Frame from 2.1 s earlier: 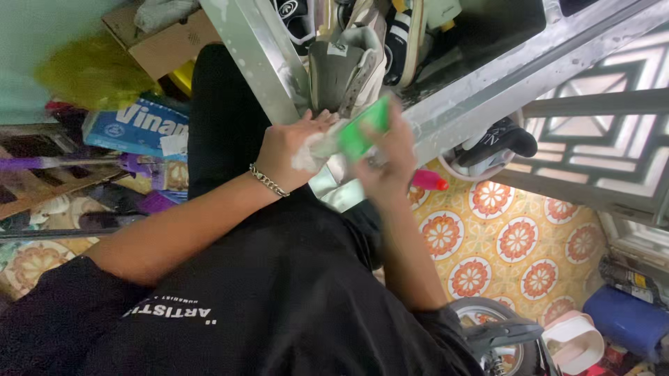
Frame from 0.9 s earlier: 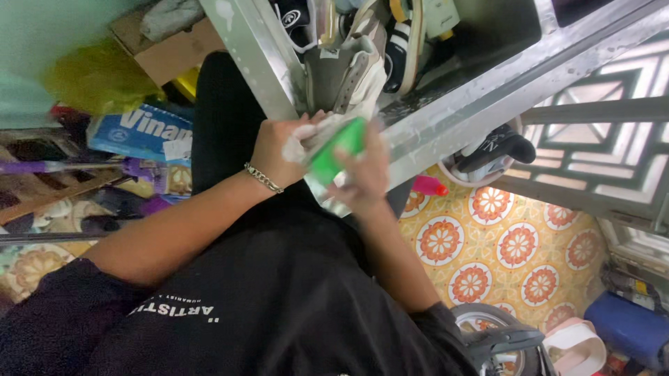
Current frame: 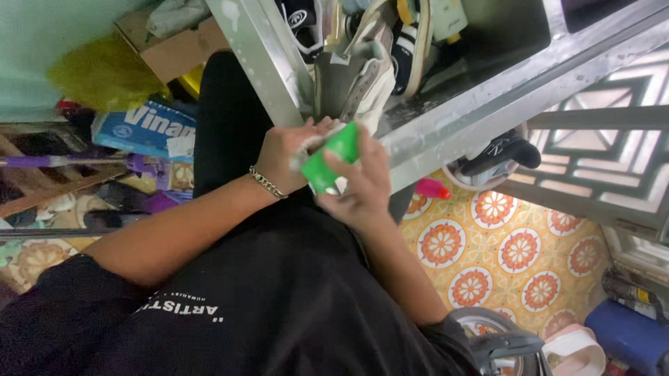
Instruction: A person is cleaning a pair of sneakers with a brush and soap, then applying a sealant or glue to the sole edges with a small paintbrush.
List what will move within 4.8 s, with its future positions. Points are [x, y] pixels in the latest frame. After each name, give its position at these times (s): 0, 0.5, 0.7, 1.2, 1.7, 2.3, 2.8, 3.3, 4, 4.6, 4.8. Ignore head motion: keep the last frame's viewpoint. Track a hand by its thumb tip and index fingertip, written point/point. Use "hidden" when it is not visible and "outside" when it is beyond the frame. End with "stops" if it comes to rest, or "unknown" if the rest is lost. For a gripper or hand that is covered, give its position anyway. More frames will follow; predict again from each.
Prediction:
green scrub brush: [330, 158] [381, 136] [380, 142] [344, 183] [369, 171] [389, 161] [461, 136] [469, 158] [510, 141] [503, 143] [478, 148]
grey and white sneaker: [350, 94] [348, 100] [347, 102] [364, 109] [363, 113] [370, 116] [384, 129] [395, 129] [410, 129] [402, 130] [394, 127]
left hand: [334, 152]/[334, 133] [340, 157]/[340, 138] [344, 165]/[338, 126] [349, 165]/[347, 139] [347, 162]/[349, 149] [386, 160]/[385, 137] [407, 167]/[424, 105] [469, 172]/[474, 136] [451, 151]/[456, 131] [449, 148]/[466, 115] [445, 152]/[455, 121]
right hand: [314, 182]/[324, 157] [362, 153]/[380, 138] [360, 155]/[374, 141] [328, 200]/[341, 183] [349, 184]/[367, 167] [394, 163]/[427, 134] [431, 148]/[473, 127] [425, 184]/[468, 153] [466, 151]/[519, 130] [457, 156]/[502, 137] [445, 165]/[477, 141]

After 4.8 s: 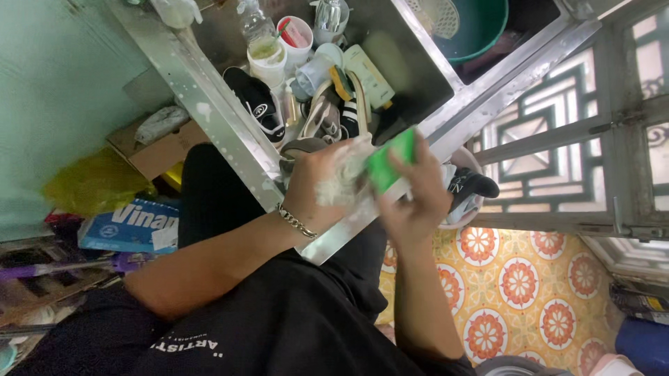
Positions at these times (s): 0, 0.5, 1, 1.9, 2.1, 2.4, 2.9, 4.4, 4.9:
green scrub brush: [391, 159] [360, 177] [407, 149] [399, 181] [397, 183] [377, 195] [347, 222] [345, 229] [330, 235]
grey and white sneaker: [330, 157] [320, 152] [338, 158] [326, 160] [328, 161] [325, 170] [320, 171] stops
left hand: [373, 169]/[371, 144] [383, 160]/[372, 145] [378, 177]/[374, 162] [369, 199]/[373, 174] [363, 203]/[372, 179] [346, 216]/[355, 198] [347, 211]/[355, 206] [328, 213]/[335, 201] [323, 214]/[331, 201]
right hand: [373, 176]/[388, 154] [339, 205]/[355, 174] [384, 163]/[403, 144] [379, 197]/[399, 174] [381, 201]/[392, 180] [364, 208]/[374, 192] [332, 239]/[342, 221] [334, 251]/[341, 231] [320, 259]/[325, 238]

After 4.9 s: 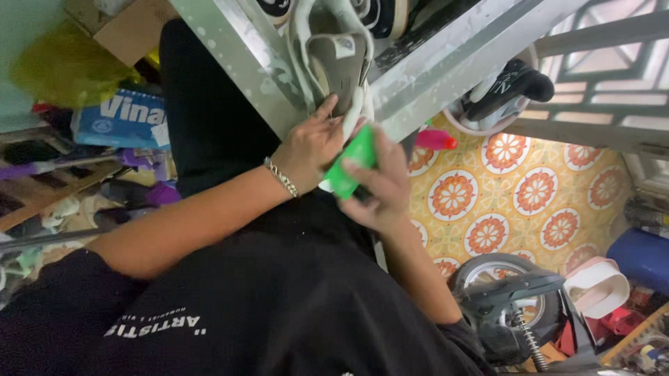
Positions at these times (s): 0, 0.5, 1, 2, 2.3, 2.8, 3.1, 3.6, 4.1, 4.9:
green scrub brush: [351, 162] [456, 124] [451, 88] [429, 100] [428, 97] [421, 102] [435, 94] [385, 118] [421, 100] [409, 80]
grey and white sneaker: [334, 71] [353, 78] [333, 95] [306, 93] [323, 92] [319, 91] [326, 87] [322, 92] [323, 90] [313, 81]
left hand: [343, 133]/[354, 117] [371, 129]/[360, 89] [446, 117]/[426, 55] [380, 117]/[403, 63] [301, 119]/[334, 38] [324, 131]/[305, 60] [325, 128]/[312, 59] [303, 86]/[315, 64] [323, 137]/[311, 59] [300, 130]/[299, 45]
right hand: [338, 189]/[344, 167] [444, 137]/[469, 115] [451, 93]/[430, 84] [407, 113]/[435, 88] [412, 110]/[433, 90] [396, 110]/[424, 96] [411, 103]/[436, 87] [363, 136]/[385, 113] [400, 107]/[420, 99] [383, 95]/[407, 74]

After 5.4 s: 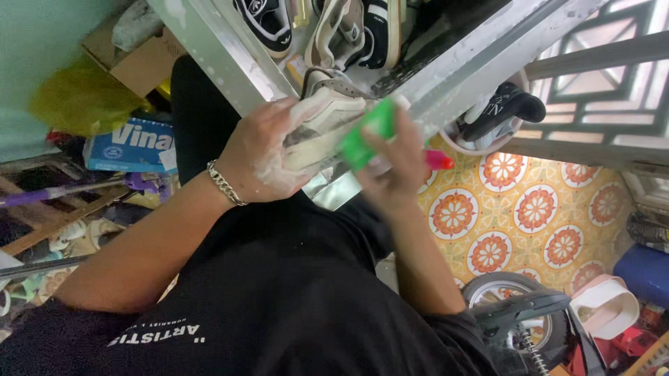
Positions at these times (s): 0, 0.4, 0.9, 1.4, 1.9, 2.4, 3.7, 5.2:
green scrub brush: [368, 134] [413, 110] [362, 148] [382, 130] [420, 112] [376, 143] [360, 119] [360, 146]
grey and white sneaker: [319, 123] [331, 124] [335, 124] [337, 124] [346, 123] [346, 122] [334, 99] [345, 95]
left hand: [318, 163]/[321, 106] [319, 166]/[326, 106] [319, 162]/[332, 113] [323, 165]/[336, 118] [328, 167]/[339, 116] [326, 172]/[341, 112] [326, 157]/[331, 96] [327, 157]/[335, 131]
right hand: [351, 154]/[364, 133] [388, 128]/[407, 105] [343, 169]/[356, 147] [363, 157]/[377, 129] [400, 133]/[414, 111] [359, 169]/[368, 145] [344, 135]/[359, 114] [345, 160]/[354, 149]

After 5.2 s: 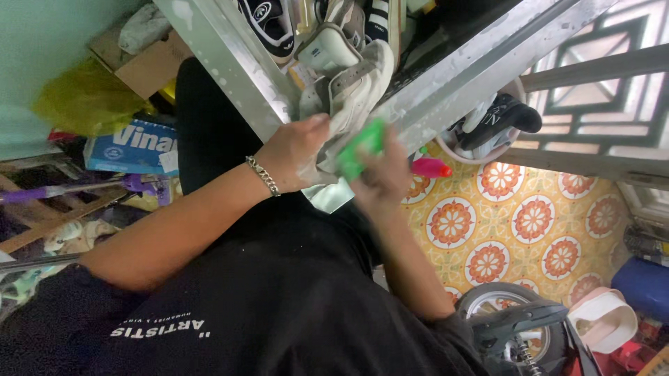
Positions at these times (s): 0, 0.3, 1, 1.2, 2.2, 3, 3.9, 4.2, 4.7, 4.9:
green scrub brush: [361, 148] [343, 167] [344, 162] [335, 161] [334, 143] [412, 123] [399, 148] [415, 141] [412, 133] [366, 157]
grey and white sneaker: [347, 99] [350, 99] [350, 99] [348, 99] [349, 98] [341, 101] [351, 116] [357, 124] [354, 122] [350, 109]
left hand: [328, 159]/[337, 134] [330, 157]/[339, 140] [336, 164]/[333, 137] [333, 159]/[334, 136] [322, 163]/[328, 117] [314, 173]/[327, 108] [366, 169]/[384, 103] [373, 174]/[379, 102] [387, 172]/[373, 91] [387, 164]/[371, 88]
right hand: [346, 163]/[355, 152] [337, 178]/[347, 163] [331, 186]/[338, 169] [334, 172]/[343, 158] [319, 164]/[328, 148] [397, 133]/[430, 113] [378, 165]/[399, 146] [393, 153]/[413, 138] [383, 159]/[403, 138] [344, 180]/[359, 162]

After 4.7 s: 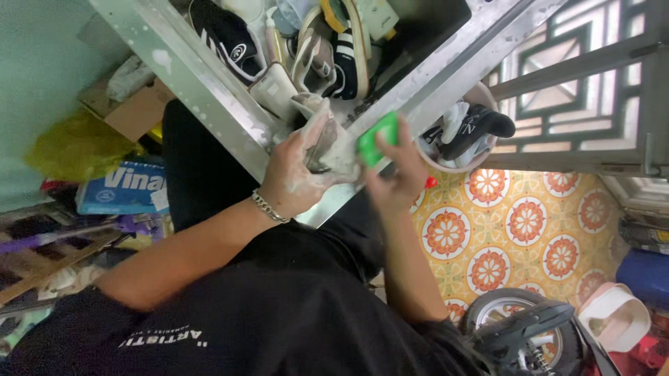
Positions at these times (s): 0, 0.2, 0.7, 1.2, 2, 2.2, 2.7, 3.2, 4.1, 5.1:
green scrub brush: [377, 139] [336, 165] [342, 162] [358, 158] [402, 117] [409, 122] [442, 120] [421, 99] [430, 113] [399, 131]
grey and white sneaker: [322, 134] [315, 122] [317, 123] [317, 124] [320, 127] [324, 122] [321, 130] [335, 125] [326, 135] [336, 139]
left hand: [358, 177]/[335, 104] [354, 168]/[332, 102] [354, 165]/[327, 96] [354, 176]/[325, 99] [350, 173]/[306, 86] [343, 162]/[303, 77] [374, 138]/[331, 54] [354, 131]/[327, 64] [380, 78]/[383, 46] [388, 103]/[390, 98]
right hand: [354, 166]/[370, 145] [319, 188]/[330, 169] [326, 188]/[338, 166] [341, 189]/[355, 160] [385, 128]/[407, 113] [403, 137]/[423, 116] [404, 136]/[440, 118] [390, 115]/[420, 97] [423, 133]/[444, 117] [382, 151]/[397, 133]

